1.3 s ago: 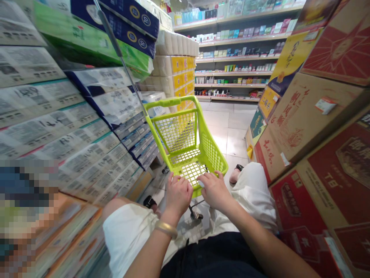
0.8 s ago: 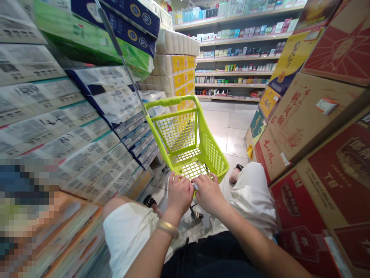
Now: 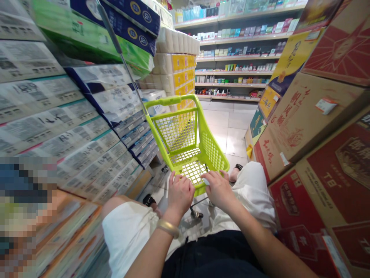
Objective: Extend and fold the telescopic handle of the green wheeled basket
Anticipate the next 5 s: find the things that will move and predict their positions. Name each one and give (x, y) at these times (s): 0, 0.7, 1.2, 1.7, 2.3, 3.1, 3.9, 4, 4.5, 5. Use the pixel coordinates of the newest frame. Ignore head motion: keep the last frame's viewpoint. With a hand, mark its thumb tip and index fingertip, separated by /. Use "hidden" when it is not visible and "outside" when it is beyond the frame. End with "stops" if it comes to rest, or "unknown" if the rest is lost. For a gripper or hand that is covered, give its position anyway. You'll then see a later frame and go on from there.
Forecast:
small white wipe: (206, 182) (208, 181) (213, 178) (209, 179) (208, 179) (191, 187) (200, 182) (206, 179) (206, 178) (200, 183)
left hand: (191, 182)/(192, 189) (191, 183)/(192, 189) (190, 183)/(191, 189) (188, 183)/(189, 190) (187, 183)/(188, 190) stops
right hand: (209, 186)/(201, 179) (209, 185)/(202, 178) (215, 181)/(207, 175) (212, 183)/(203, 176) (211, 183)/(202, 176) (197, 188)/(190, 185) (205, 184)/(197, 181) (209, 181)/(201, 178) (209, 181)/(201, 177) (203, 186)/(195, 182)

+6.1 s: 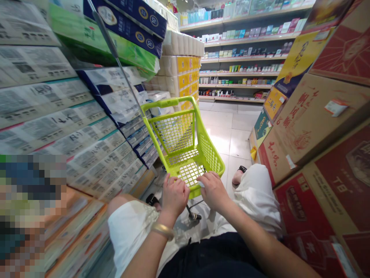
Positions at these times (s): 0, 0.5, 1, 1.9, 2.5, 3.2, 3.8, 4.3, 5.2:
green wheeled shopping basket: (183, 148) (182, 147) (183, 147) (183, 147) (183, 149) (190, 148) (196, 149) stops
small white wipe: (201, 184) (199, 185) (197, 185) (211, 178) (201, 189) (197, 193) (197, 192) (196, 195) (193, 196)
left hand: (185, 185)/(186, 191) (184, 184)/(185, 191) (184, 184)/(185, 191) (186, 184)/(186, 191) (175, 188)/(174, 195) (165, 180)/(167, 186) (186, 181)/(184, 190) (181, 182)/(180, 190) (180, 182)/(179, 190)
right hand: (205, 187)/(197, 182) (204, 186)/(196, 182) (201, 188)/(193, 184) (214, 180)/(207, 177) (205, 193)/(197, 187) (202, 195)/(193, 191) (201, 193)/(193, 192) (201, 196)/(190, 192) (200, 198)/(187, 193)

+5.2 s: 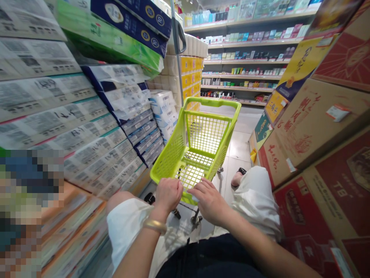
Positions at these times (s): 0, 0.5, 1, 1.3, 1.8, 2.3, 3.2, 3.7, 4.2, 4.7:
small white wipe: (194, 195) (194, 193) (196, 191) (204, 180) (204, 179) (205, 179) (197, 192) (195, 194) (194, 196) (194, 197)
right hand: (201, 198)/(187, 192) (203, 195)/(189, 190) (203, 194)/(190, 189) (208, 185)/(195, 179) (208, 184)/(195, 179) (209, 184)/(195, 178) (204, 194)/(189, 188) (202, 197)/(188, 190) stops

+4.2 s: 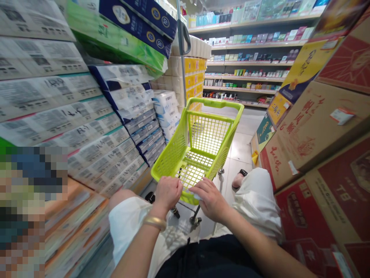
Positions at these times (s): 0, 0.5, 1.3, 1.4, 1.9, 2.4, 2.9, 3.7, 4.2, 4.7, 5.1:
small white wipe: (196, 195) (196, 197) (204, 180) (200, 187) (202, 183) (203, 180) (205, 177) (194, 189) (199, 181) (201, 171) (198, 175)
left hand: (181, 180)/(179, 189) (181, 180)/(179, 188) (181, 180)/(179, 188) (181, 180)/(179, 188) (181, 180)/(180, 188) (181, 180)/(179, 188) (181, 180)/(179, 189) (179, 178)/(177, 187) (177, 178)/(175, 187) (177, 175)/(177, 181) (192, 184)/(192, 185)
right hand: (203, 198)/(188, 190) (202, 199)/(188, 191) (208, 186)/(194, 177) (205, 193)/(190, 183) (207, 189)/(192, 179) (206, 185)/(193, 176) (209, 181)/(196, 173) (201, 191)/(188, 186) (204, 182)/(192, 176) (206, 174)/(195, 167) (203, 175)/(192, 169)

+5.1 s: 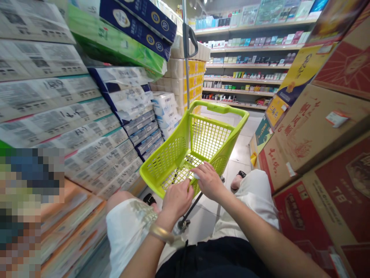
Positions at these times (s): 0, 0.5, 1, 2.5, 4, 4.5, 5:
green wheeled shopping basket: (195, 151) (195, 152) (197, 152) (202, 152) (203, 157) stops
small white wipe: (196, 176) (190, 177) (183, 180) (204, 166) (196, 174) (192, 179) (190, 180)
left hand: (190, 186)/(191, 186) (187, 188)/(185, 188) (183, 189)/(181, 188) (184, 187)/(183, 186) (182, 193)/(182, 193) stops
right hand: (201, 177)/(191, 170) (195, 181)/(184, 174) (189, 181)/(180, 175) (207, 170)/(198, 162) (201, 177)/(191, 171) (197, 182)/(187, 175) (196, 183)/(186, 177)

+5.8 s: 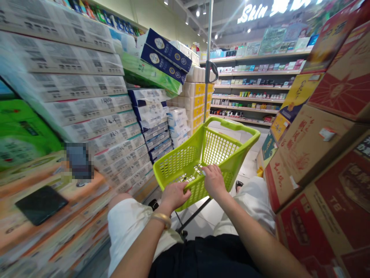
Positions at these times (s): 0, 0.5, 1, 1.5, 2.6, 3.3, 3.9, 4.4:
small white wipe: (204, 173) (204, 172) (200, 174) (198, 175) (202, 170) (188, 180) (193, 178) (191, 180)
right hand: (207, 177)/(199, 171) (209, 176)/(200, 168) (204, 178)/(196, 172) (202, 179)/(193, 172) (204, 175)/(196, 170) (192, 183)/(185, 177) (197, 181)/(189, 175) (195, 182)/(188, 176)

